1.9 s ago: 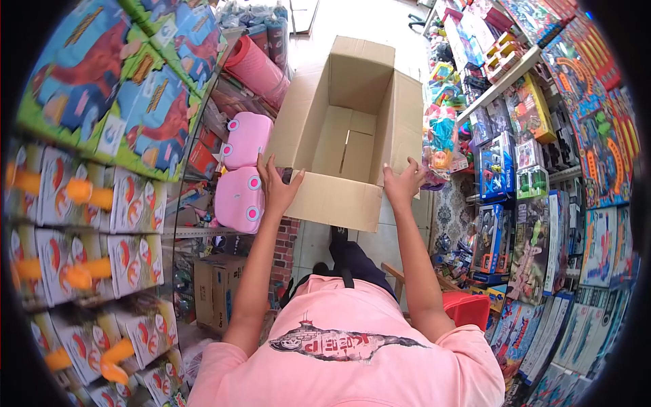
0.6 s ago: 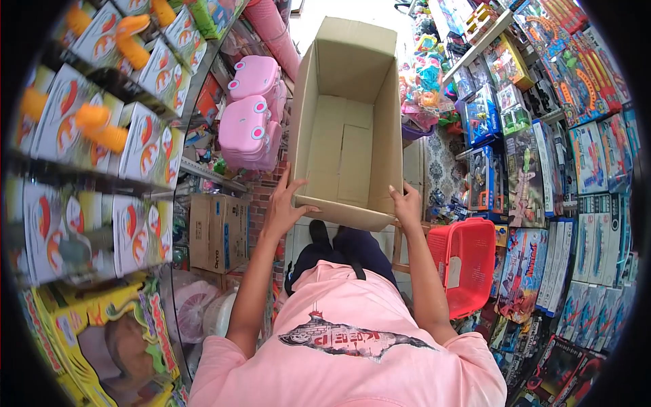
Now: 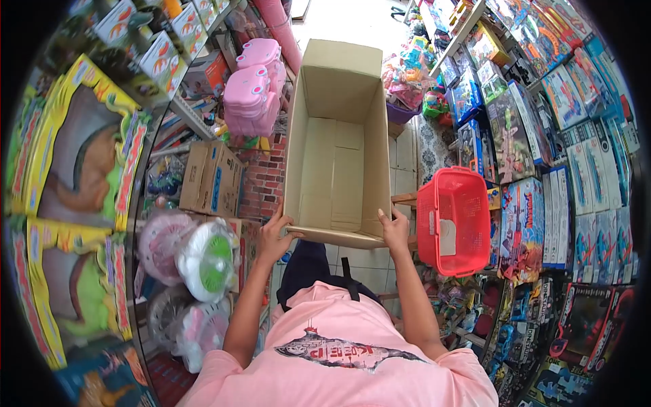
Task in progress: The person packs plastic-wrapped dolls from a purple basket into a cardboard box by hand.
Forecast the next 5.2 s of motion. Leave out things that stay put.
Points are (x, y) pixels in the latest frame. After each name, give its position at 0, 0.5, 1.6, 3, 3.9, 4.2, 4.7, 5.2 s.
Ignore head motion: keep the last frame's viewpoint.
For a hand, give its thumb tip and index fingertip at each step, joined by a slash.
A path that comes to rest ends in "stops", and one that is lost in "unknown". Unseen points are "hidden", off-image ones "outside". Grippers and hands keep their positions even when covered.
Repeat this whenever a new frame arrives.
large open cardboard box: (337, 155) (327, 224) (335, 354) (435, 365) (445, 363) stops
left hand: (299, 236)/(287, 227) (292, 298)/(276, 281) outside outside outside (274, 398)/(276, 396) (268, 385)/(270, 385) (258, 351)/(256, 349)
right hand: (380, 212)/(386, 201) (378, 291)/(387, 274) outside outside outside (353, 397)/(355, 394) (346, 394)/(348, 394) (341, 335)/(344, 333)

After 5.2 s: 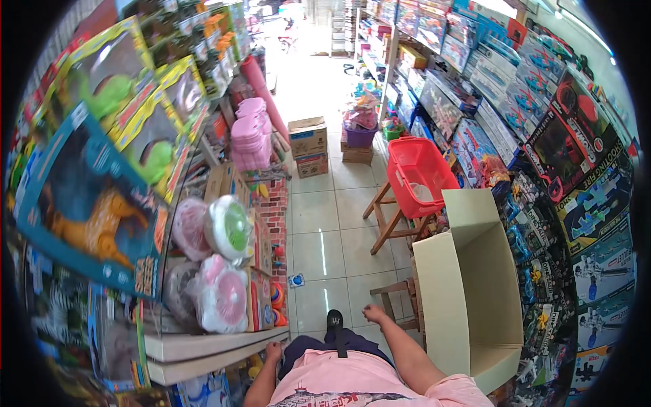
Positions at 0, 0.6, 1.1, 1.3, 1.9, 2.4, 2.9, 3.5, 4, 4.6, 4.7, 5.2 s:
red plastic basket: (421, 176) (421, 176) (421, 176) (421, 176) (405, 149) (354, 128) (311, 109) (300, 110) stops
left hand: (280, 341)/(277, 343) (276, 275)/(273, 281) (320, 196)/(318, 201) (361, 165)/(359, 168) (375, 135)/(372, 138) (323, 125)/(323, 127) (290, 115)/(288, 118) (283, 116)/(281, 119) (283, 120)/(283, 128) (289, 159)/(287, 169) (295, 156)/(290, 166) (337, 123)/(338, 132)
right hand: (361, 310)/(363, 309) (375, 291)/(375, 294) (393, 239)/(391, 241) (415, 211)/(415, 217) (425, 177)/(425, 178) (385, 117)/(387, 120) (330, 111)/(334, 110) (318, 107)/(321, 109) (324, 112)/(325, 119) (363, 150)/(366, 155) (368, 148)/(370, 153) (384, 127)/(384, 131)

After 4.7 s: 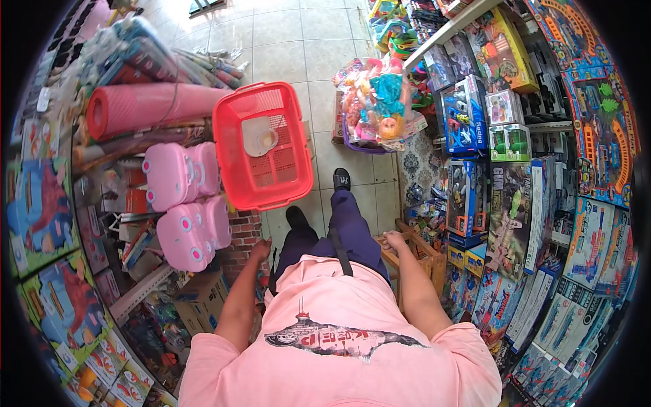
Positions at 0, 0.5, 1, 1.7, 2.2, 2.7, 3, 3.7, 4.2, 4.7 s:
purple plastic basket: (374, 128) (374, 128) (374, 128) (369, 137) (373, 177) (378, 243) (403, 283) (417, 317) (421, 329) (421, 329)
wrapped doll in teal dress: (389, 97) (389, 97) (389, 97) (374, 114) (387, 176) (406, 233) (442, 275) (442, 317) (463, 341) (465, 352)
left hand: (270, 238)/(264, 245) (338, 163)/(336, 175) (336, 111)/(334, 121) (340, 117)/(335, 121) (361, 148)/(347, 141) (387, 196)/(380, 183) (429, 244)/(422, 233) (445, 292)/(443, 282) (460, 326)/(461, 323) (446, 355)/(458, 351)
right hand: (383, 232)/(383, 236) (414, 158)/(412, 164) (413, 111)/(407, 119) (405, 115)/(398, 120) (416, 167)/(409, 169) (430, 243)/(422, 237) (437, 298)/(432, 291) (435, 338)/(434, 333) (461, 376)/(462, 371) (457, 367)/(456, 369)

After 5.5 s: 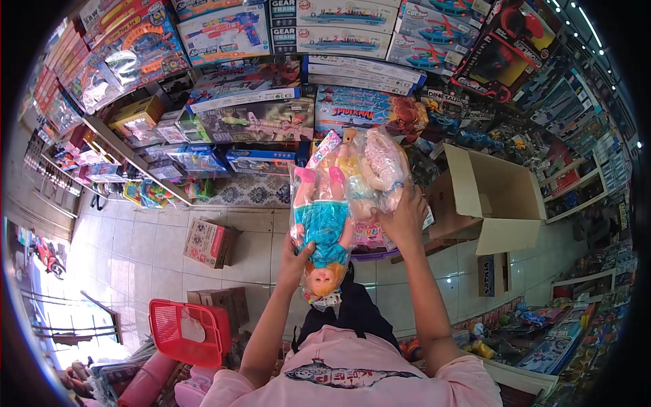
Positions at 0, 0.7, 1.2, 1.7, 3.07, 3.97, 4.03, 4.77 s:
wrapped doll in teal dress: (322, 226) (399, 224) (476, 231) (466, 191) (478, 176) (464, 215) (463, 216) (486, 213)
wrapped doll in pink floral dress: (384, 168) (500, 218) (528, 249) (538, 208) (449, 232) stops
left hand: (313, 243)/(304, 227) (403, 245)/(383, 222) (483, 248)/(467, 226) (473, 200)/(459, 184) (509, 186)/(488, 178) (457, 215)/(457, 205) (454, 218)/(453, 208) (500, 223)/(496, 221)
right hand: (382, 210)/(411, 181) (503, 259)/(505, 235) (540, 280)/(529, 255) (542, 227)/(541, 211) (474, 214)/(462, 206) (479, 219)/(471, 209) (477, 221)/(469, 209) (520, 198)/(518, 195)

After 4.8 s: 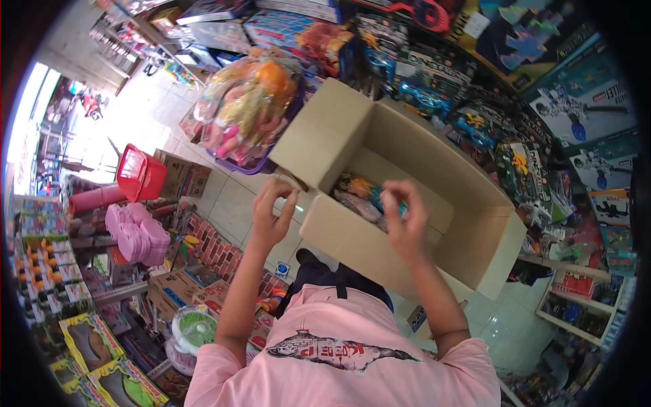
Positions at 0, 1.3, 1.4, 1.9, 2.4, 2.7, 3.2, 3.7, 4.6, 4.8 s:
wrapped doll in gold dress: (252, 110) (252, 110) (252, 110) (252, 110) (259, 99) (265, 100) (254, 125) (200, 137) (436, 258) (485, 248)
wrapped doll in yellow dress: (221, 94) (221, 94) (221, 94) (221, 94) (221, 86) (224, 86) (192, 102) (200, 138) (248, 154) (256, 137)
left hand: (300, 199)/(298, 192) (244, 275)/(248, 277) (236, 267)/(241, 269) (201, 195)/(204, 195) (200, 102)/(202, 93) (203, 110)/(205, 93) (165, 130)/(180, 110) (164, 155)/(189, 141) (222, 168)/(249, 157) (231, 150)/(253, 139)
right hand: (386, 199)/(386, 191) (292, 228)/(296, 226) (277, 217)/(282, 215) (289, 174)/(291, 179) (228, 110)/(261, 104) (230, 113)/(267, 106) (228, 144)/(243, 129) (159, 163)/(188, 122) (400, 301)/(429, 257) (447, 281)/(470, 249)

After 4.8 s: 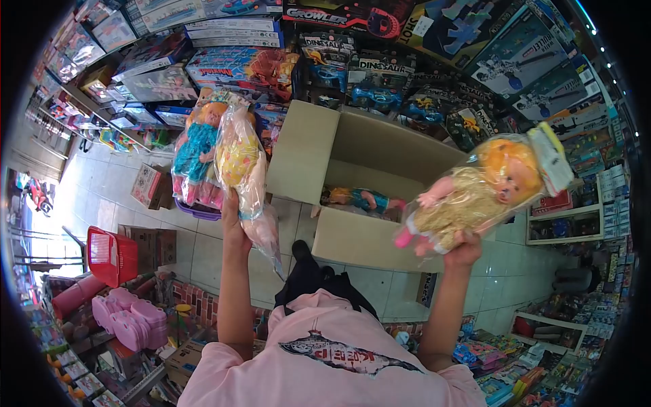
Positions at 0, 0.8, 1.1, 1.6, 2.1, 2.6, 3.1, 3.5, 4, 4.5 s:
wrapped doll in gold dress: (476, 198) (359, 184) (361, 184) (376, 173) stops
wrapped doll in yellow dress: (244, 175) (242, 212) (252, 207) (397, 115) (385, 175) (373, 186) (374, 182) (376, 183) (365, 185) (365, 185)
left hand: (229, 192)/(243, 177) (244, 229)/(249, 215) (264, 227)/(260, 211) (406, 151)/(383, 115) (377, 179)/(384, 161) (360, 190)/(366, 171) (356, 183)/(368, 169) (361, 184)/(361, 174) (286, 257)/(283, 257) (293, 322)/(290, 325)
right hand: (463, 234)/(466, 204) (372, 193)/(365, 175) (370, 193)/(366, 172) (489, 141)/(456, 112) (404, 181)/(403, 173) (392, 192)/(397, 179) (395, 191)/(400, 173) (400, 188)/(395, 176) (361, 244)/(357, 239) (342, 259)/(346, 254)

